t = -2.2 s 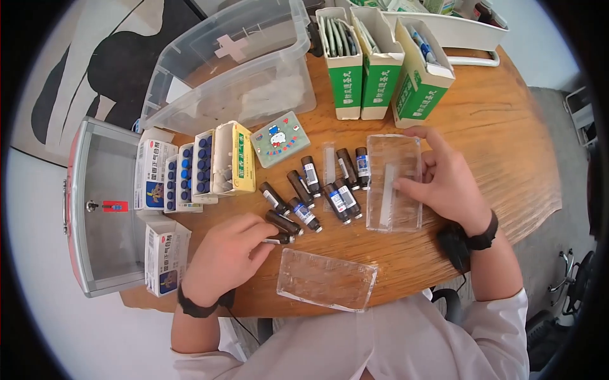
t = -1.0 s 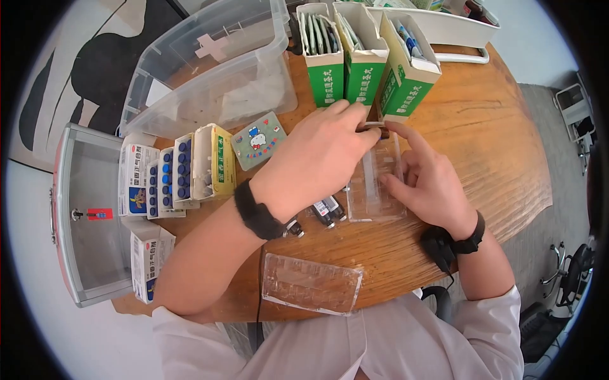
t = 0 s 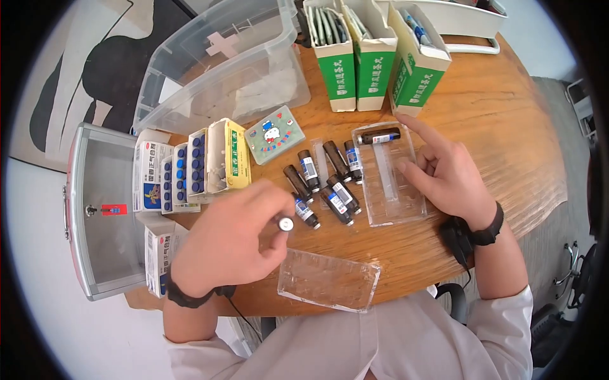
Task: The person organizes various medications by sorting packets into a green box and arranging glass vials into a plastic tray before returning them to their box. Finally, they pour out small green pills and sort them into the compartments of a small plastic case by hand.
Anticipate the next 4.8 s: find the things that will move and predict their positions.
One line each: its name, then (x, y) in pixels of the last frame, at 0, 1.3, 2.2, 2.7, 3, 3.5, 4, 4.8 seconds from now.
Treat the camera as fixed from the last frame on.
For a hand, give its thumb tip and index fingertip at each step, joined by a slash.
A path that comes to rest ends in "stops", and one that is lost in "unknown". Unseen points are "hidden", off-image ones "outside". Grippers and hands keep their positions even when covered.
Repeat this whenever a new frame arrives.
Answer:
brown glass vial: (284, 224) (386, 153) stops
brown glass vial: hidden (273, 212) (390, 171) stops
brown glass vial: (304, 212) (304, 212) (306, 220) (307, 225) (407, 182) (390, 193) (385, 193) (391, 192)
brown glass vial: (298, 183) (298, 183) (298, 183) (298, 183) (298, 183) (300, 197) (302, 207) (392, 212)
left hand: (281, 232)/(287, 219) (262, 221)/(269, 207) (358, 182)/(379, 173) (307, 228)/(312, 220) (388, 199)/(392, 190) (303, 187)/(323, 174) (288, 208)/(297, 200) (325, 282)/(345, 256)
right hand: (409, 169)/(400, 121) (404, 154)/(403, 120) (402, 168)/(403, 119) (406, 154)/(405, 121) (405, 150)/(404, 120) (401, 184)/(406, 119) (394, 192)/(403, 115) (391, 211)/(401, 118)

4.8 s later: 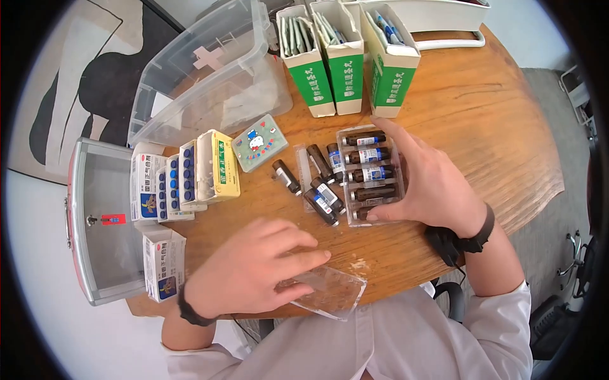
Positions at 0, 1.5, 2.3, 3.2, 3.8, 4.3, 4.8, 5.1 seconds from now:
brown glass vial: (286, 177) (286, 177) (286, 177) (342, 280) (366, 261) (361, 266) stops
brown glass vial: (321, 206) (321, 206) (321, 206) (321, 206) (321, 206) (321, 206) (307, 219) (346, 266)
clear packet of straws: (304, 170) (286, 186) (326, 272) (325, 268) stops
left hand: (309, 283)/(326, 257) (264, 153)/(260, 152) (315, 304)/(315, 293) (353, 282)/(358, 260) (354, 291)/(359, 272) (331, 265)/(335, 250) (300, 235)/(306, 211) (350, 278)/(353, 252)
right hand: (374, 212)/(378, 119) (378, 185)/(381, 131) (378, 190)/(378, 131) (384, 176)/(375, 129) stops

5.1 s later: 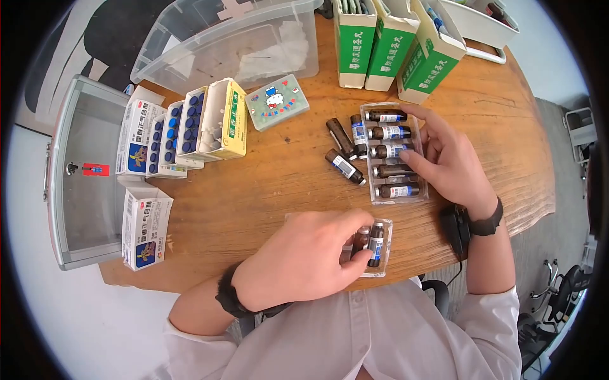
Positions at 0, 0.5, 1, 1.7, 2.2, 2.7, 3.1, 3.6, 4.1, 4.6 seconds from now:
clear plastic vial tray: (393, 153) (398, 152) (396, 153) (395, 152) (398, 153) (396, 151) (398, 151) (408, 156) (407, 157) (401, 173)
brown glass vial: (386, 116) (386, 116) (386, 116) (386, 116) (386, 116) (386, 116) (386, 116) (386, 116) (386, 116) (393, 130)
brown glass vial: (389, 133) (389, 133) (389, 133) (389, 133) (389, 133) (389, 133) (389, 133) (389, 133) (389, 133) (398, 142)
brown glass vial: (390, 151) (390, 151) (390, 151) (390, 151) (390, 151) (390, 151) (390, 151) (390, 151) (390, 151) (401, 163)
brown glass vial: (394, 171) (394, 171) (394, 171) (394, 171) (394, 171) (394, 171) (394, 171) (394, 171) (394, 171) (401, 184)
brown glass vial: (397, 191) (397, 191) (397, 191) (397, 191) (397, 191) (397, 191) (397, 191) (397, 191) (397, 191) (402, 204)
brown glass vial: (345, 167) (345, 167) (329, 176) (302, 227) (305, 239) (305, 239) (305, 239) (305, 239) hidden hidden
brown glass vial: (341, 139) (341, 139) (341, 139) (341, 139) (336, 151) (322, 240) (321, 241) (321, 241) hidden hidden
brown glass vial: (359, 136) (359, 136) (359, 136) (359, 136) (359, 136) (359, 136) (359, 136) (355, 162) (330, 227) (337, 237)
left hand: (363, 257)/(369, 229) (356, 237)/(366, 214) (319, 192)/(322, 168) (307, 253)/(302, 238) (328, 155)/(342, 133) (328, 252)/(325, 223) (338, 216)/(331, 186) (342, 172)/(352, 134) (335, 237)/(336, 212) (337, 259)/(346, 230)
right hand: (406, 157)/(405, 110) (407, 157)/(405, 110) (407, 158)/(405, 111) (407, 156)/(405, 109) (409, 155)/(406, 109) (407, 155)/(403, 110) (410, 153)/(404, 110) (424, 148)/(411, 103) (427, 148)/(416, 112) (442, 174)/(394, 140)

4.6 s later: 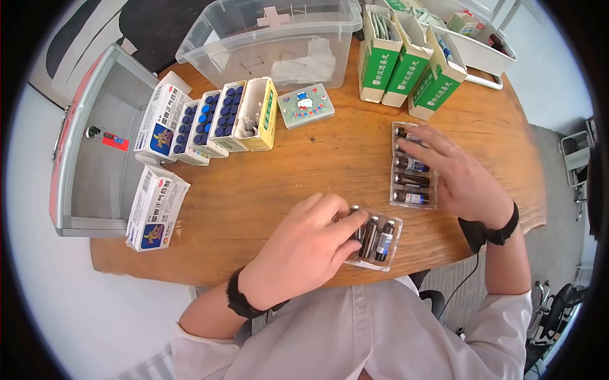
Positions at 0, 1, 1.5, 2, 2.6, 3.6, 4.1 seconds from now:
clear plastic vial tray: (414, 166) (349, 223) (336, 241) (335, 250) (341, 258) stops
clear plastic vial tray: (362, 238) (362, 238) (341, 261) (339, 271) (343, 277) stops
white and blue medicine box: (157, 209) (157, 209) (157, 209) (161, 215) (328, 208) (357, 211) (366, 133)
brown glass vial: (407, 134) (391, 206) (377, 247) (376, 245) hidden hidden (381, 239)
brown glass vial: (408, 148) (377, 230) (361, 243) (359, 246) hidden hidden (363, 245)
brown glass vial: (411, 164) (359, 227) (344, 241) (341, 249) (345, 253) stops
brown glass vial: (411, 180) (340, 223) (326, 238) (323, 253) (325, 258) stops
brown glass vial: (411, 198) (317, 224) (305, 242) (302, 257) (306, 261) stops
left hand: (355, 244)/(366, 216) (303, 268)/(281, 184) (316, 277)/(319, 194) (161, 244)/(138, 215) (277, 222)/(275, 175) (326, 225)/(321, 145) (285, 178)/(322, 137)
right hand: (444, 176)/(406, 144) (352, 248)/(345, 185) (363, 270)/(343, 201) (361, 274)/(333, 211) (490, 175)/(383, 124) (381, 236)/(354, 155) (403, 155)/(389, 96)

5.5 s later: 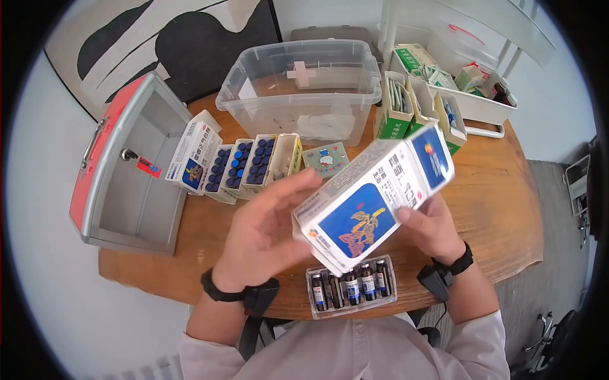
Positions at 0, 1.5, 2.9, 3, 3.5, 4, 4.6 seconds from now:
clear plastic vial tray: (351, 286) (351, 286) (351, 286) (351, 286) (348, 303) (349, 295) (343, 291)
white and blue medicine box: (366, 206) (372, 206) (429, 226) (438, 230) (410, 240) (400, 224) (371, 228)
brown glass vial: (383, 279) (383, 279) hidden hidden hidden (377, 289) (372, 286)
brown glass vial: (335, 290) (335, 290) hidden hidden (333, 303) (330, 295) (326, 296)
brown glass vial: (319, 293) (319, 293) hidden hidden (317, 307) (314, 302) (310, 305)
left hand: (319, 249)/(309, 174) (352, 268)/(345, 194) (364, 305)/(382, 269) (346, 320)/(347, 274) (331, 317)/(332, 271) (331, 319)/(332, 269) (327, 270)/(325, 252)
right hand: (395, 212)/(389, 171) (404, 209)/(396, 165) (434, 180)/(390, 163) (434, 172)/(391, 161) (432, 180)/(387, 167) (432, 174)/(390, 158) (426, 236)/(396, 176)

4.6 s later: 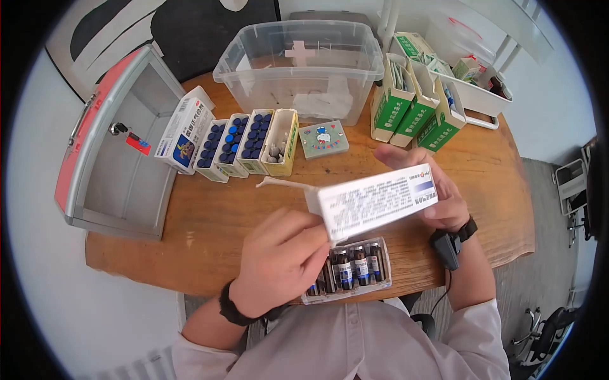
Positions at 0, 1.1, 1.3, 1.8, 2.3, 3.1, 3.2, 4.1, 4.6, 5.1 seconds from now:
clear plastic vial tray: (346, 270) (361, 267) (362, 267) (324, 248) (296, 238) hidden hidden hidden hidden hidden
clear plastic vial tray: (348, 287) (363, 283) (365, 284) (324, 267) hidden hidden hidden hidden hidden hidden
white and blue medicine box: (376, 202) (422, 202) (417, 203) (384, 224) (358, 226) (324, 242) (320, 242) (235, 278) (257, 252) (248, 269)
brown glass vial: (377, 263) (388, 262) (390, 262) hidden hidden hidden hidden hidden hidden hidden
brown glass vial: (362, 266) (373, 264) (375, 264) hidden hidden hidden hidden hidden hidden hidden
brown glass vial: (344, 270) (357, 268) (359, 268) (326, 245) hidden hidden hidden hidden hidden hidden
brown glass vial: (328, 275) (341, 277) (343, 276) (309, 246) hidden hidden hidden hidden hidden hidden
brown glass vial: (312, 286) hidden hidden (293, 253) hidden hidden hidden hidden hidden hidden
left hand: (328, 248)/(328, 227) (338, 297)/(357, 246) (340, 289)/(357, 240) (308, 268)/(317, 213) (310, 253)/(286, 180) (289, 273)/(286, 213) (283, 268)/(269, 208) (208, 292)/(186, 242) (251, 280)/(209, 220) (228, 291)/(221, 249)
right hand: (431, 211)/(398, 152) (428, 241)/(416, 173) (425, 238)/(415, 170) (400, 252)/(387, 189) (372, 251)/(364, 187) (345, 259)/(325, 196) (343, 260)/(320, 199) (319, 272)/(301, 202) (292, 296)/(265, 225) (307, 229)/(291, 181)

